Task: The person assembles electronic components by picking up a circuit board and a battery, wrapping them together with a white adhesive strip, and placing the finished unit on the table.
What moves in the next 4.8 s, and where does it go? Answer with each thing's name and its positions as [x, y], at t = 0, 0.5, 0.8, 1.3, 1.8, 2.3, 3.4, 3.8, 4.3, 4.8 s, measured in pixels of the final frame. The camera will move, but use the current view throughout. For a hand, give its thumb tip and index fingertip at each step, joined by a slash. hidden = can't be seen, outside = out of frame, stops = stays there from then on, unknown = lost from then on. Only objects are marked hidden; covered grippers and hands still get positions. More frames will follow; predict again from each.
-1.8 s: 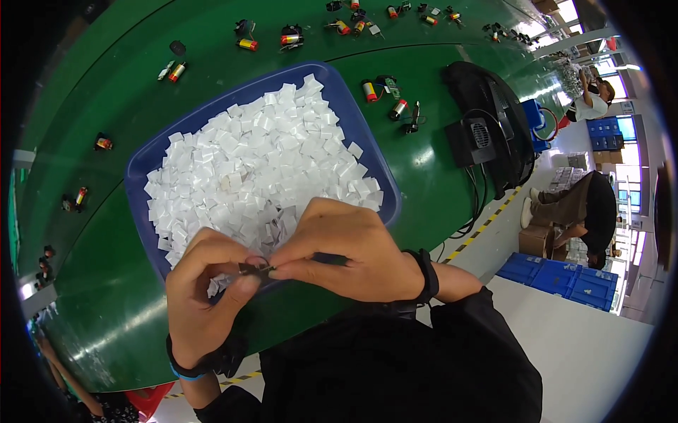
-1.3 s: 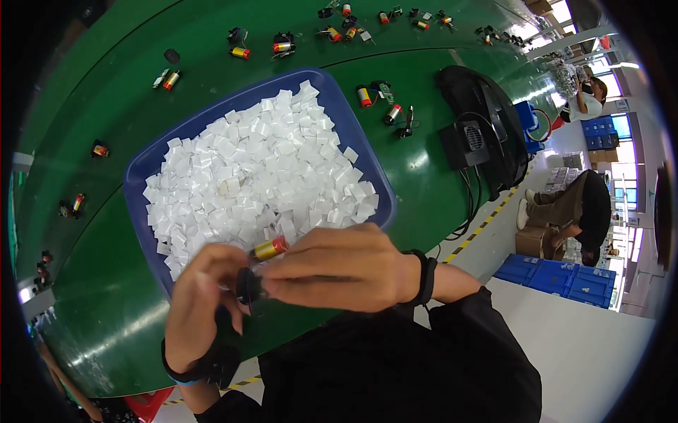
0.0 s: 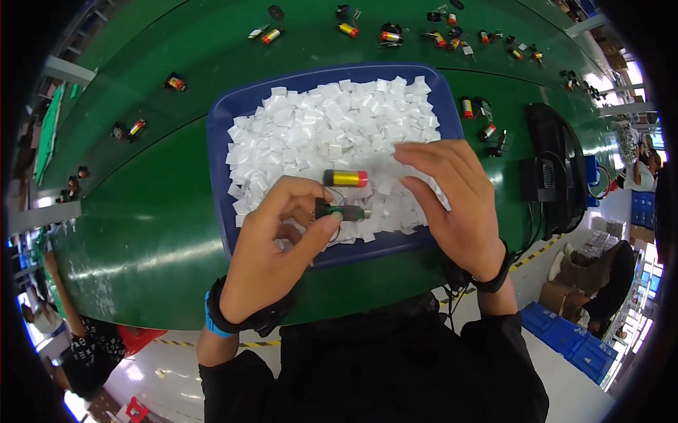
battery and circuit board assembly: [344, 197] [351, 221] [326, 246] [324, 230] [325, 214] [339, 223] [333, 242] [183, 90] stops
battery and circuit board assembly: [269, 32] [269, 32] [269, 32] [269, 32] [269, 32] [269, 32] [269, 32] [269, 32] [275, 57] [358, 205]
left hand: [334, 223]/[325, 199] [328, 229]/[328, 212] [325, 237]/[335, 229] [330, 247]/[341, 216] [328, 237]/[326, 198] [337, 243]/[330, 196] [332, 234]/[330, 216] [208, 45]/[202, 39] [245, 25]/[252, 35] [325, 200]/[347, 184]
right hand: [403, 196]/[400, 172] [360, 237]/[355, 204] [363, 252]/[355, 239] [366, 236]/[367, 235] [371, 234]/[385, 201] [365, 234]/[374, 203] [361, 259]/[357, 222] [388, 257]/[385, 229] [377, 251]/[373, 223] [379, 246]/[369, 245]

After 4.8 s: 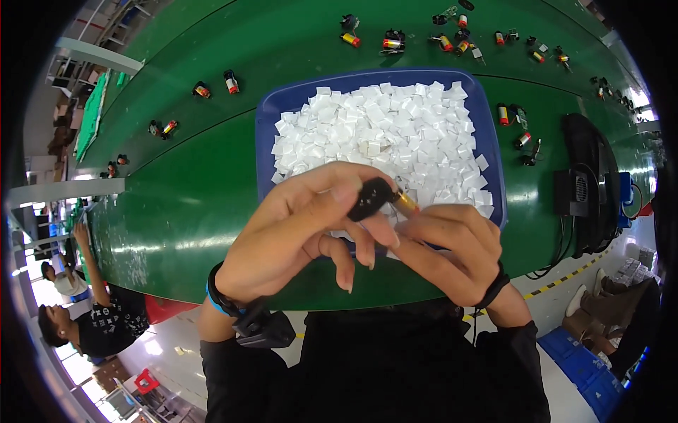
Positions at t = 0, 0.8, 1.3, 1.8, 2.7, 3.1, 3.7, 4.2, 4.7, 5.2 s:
battery and circuit board assembly: [394, 202] [409, 234] [373, 227] [396, 229] [398, 249] [395, 228] [397, 228] [399, 238] [391, 228] [388, 237]
left hand: [355, 184]/[381, 176] [361, 243]/[386, 197] [363, 203]/[369, 204] [373, 241]/[375, 201] [382, 233]/[385, 216] [378, 235]/[382, 200] [375, 248]/[371, 209] [378, 256]/[373, 216] [379, 258]/[377, 216] [366, 245]/[368, 209]
right hand: [407, 239]/[395, 235] [428, 246]/[434, 221] [393, 265]/[406, 244] [424, 224]/[441, 182] [431, 246]/[431, 202] [417, 228]/[433, 169] [402, 243]/[421, 207] [396, 255]/[412, 222] [395, 254]/[413, 221] [411, 245]/[415, 229]

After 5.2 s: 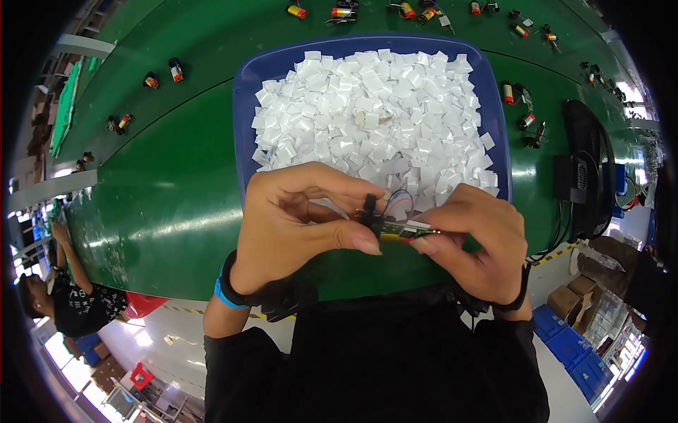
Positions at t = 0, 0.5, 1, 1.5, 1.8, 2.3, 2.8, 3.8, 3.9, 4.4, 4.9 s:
battery and circuit board assembly: [397, 225] [391, 224] [372, 185] [393, 170] [374, 178] [375, 169] [344, 203] [333, 198] [330, 196] [374, 188] [385, 192]
left hand: [371, 235]/[372, 192] [373, 230]/[380, 195] [384, 220]/[386, 182] [376, 215]/[370, 184] [387, 218]/[382, 194] [372, 206]/[372, 183] [352, 198]/[370, 193] [374, 220]/[383, 177] [377, 219]/[380, 172] [373, 219]/[369, 163] [358, 216]/[383, 174]
right hand: [421, 233]/[426, 216] [417, 228]/[415, 215] [413, 210]/[411, 191] [425, 198]/[416, 180] [422, 207]/[421, 199] [441, 156]/[441, 125] [402, 224]/[399, 198] [405, 206]/[400, 194] [405, 203]/[399, 187] [400, 224]/[416, 191] [398, 210]/[403, 191]

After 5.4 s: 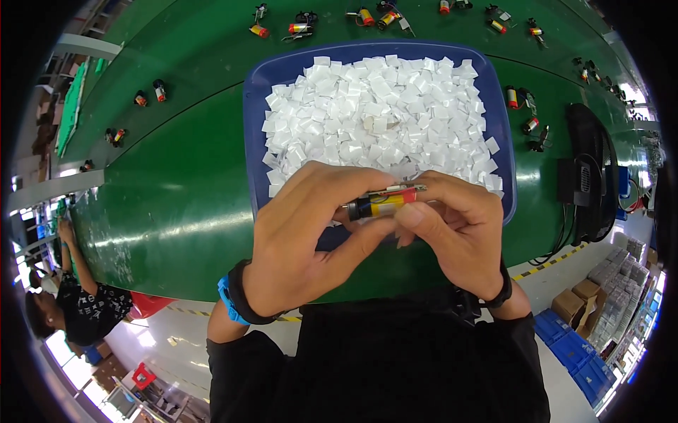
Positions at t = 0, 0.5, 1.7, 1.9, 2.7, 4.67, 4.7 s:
battery and circuit board assembly: [382, 202] [179, 85] stops
battery and circuit board assembly: [260, 25] [260, 25] [415, 247] [400, 261] [387, 213] [395, 211] [395, 211]
left hand: [375, 215]/[391, 178] [234, 28]/[232, 26] [363, 173]/[389, 159] [351, 199]/[388, 179] [370, 212]/[366, 181] [378, 213]/[372, 182] [378, 213]/[371, 183]
right hand: [405, 215]/[391, 193] [422, 251]/[408, 220] [430, 239]/[423, 216] [441, 240]/[435, 221] [411, 211]/[420, 190] stops

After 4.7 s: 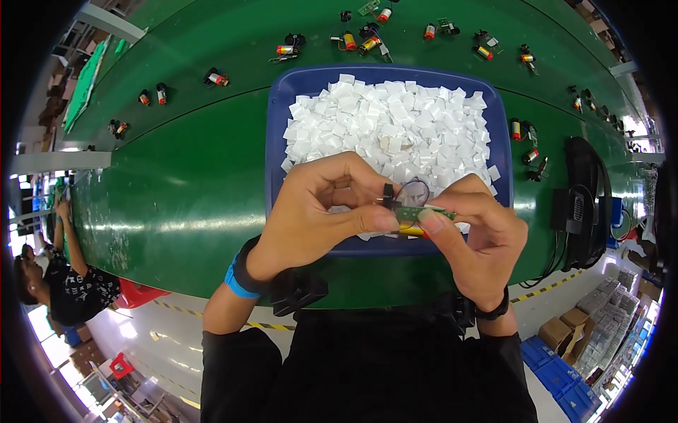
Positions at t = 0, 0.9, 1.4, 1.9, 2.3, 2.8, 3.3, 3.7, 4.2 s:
battery and circuit board assembly: [413, 217] [420, 216] [413, 214] [417, 198] [401, 194] [410, 198] [387, 215] [386, 204] [407, 196]
left hand: [389, 223]/[384, 196] [393, 219]/[392, 191] [392, 216]/[397, 187] [388, 220]/[388, 181] [395, 224]/[391, 198] [394, 218]/[393, 201] [379, 193]/[401, 184] [388, 221]/[403, 186] [392, 216]/[394, 169]
right hand: [422, 222]/[429, 205] [424, 226]/[425, 213] [419, 227]/[419, 215] [429, 228]/[428, 208] [428, 220]/[425, 202] [420, 218]/[419, 181] [409, 229]/[412, 224] [420, 218]/[421, 212] [423, 229]/[442, 204]

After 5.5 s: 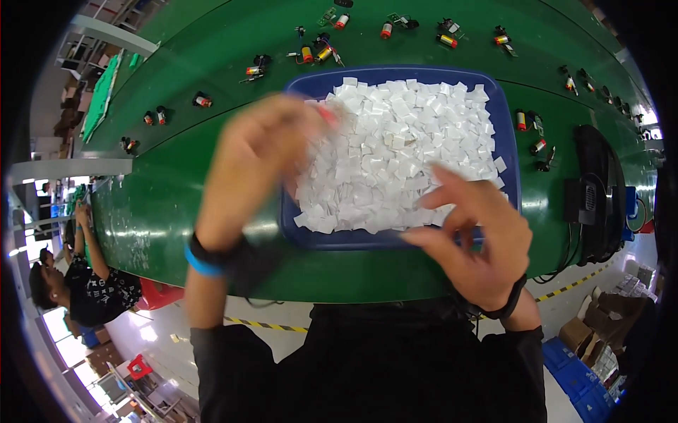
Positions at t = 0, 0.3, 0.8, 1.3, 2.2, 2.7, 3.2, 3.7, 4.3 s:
battery and circuit board assembly: [323, 114] [299, 108] [257, 100] [212, 95] stops
battery and circuit board assembly: [255, 70] [255, 70] [264, 91] [410, 206] [408, 202] [405, 196] [402, 228] [402, 236] [437, 282]
left hand: [311, 135]/[314, 126] [211, 68]/[202, 66] [244, 89]/[241, 88] [388, 211]/[372, 184] [391, 222]/[389, 201] [398, 219]/[383, 194] [395, 222]/[386, 205] [385, 236]/[391, 228] [411, 214]/[411, 250]
right hand: [414, 228]/[426, 194] [436, 225]/[444, 200] [431, 230]/[436, 203] [413, 222]/[425, 192] [438, 198]/[444, 176] [434, 203]/[448, 176] [423, 218]/[434, 191] [430, 230]/[446, 206] [465, 269]/[475, 242]

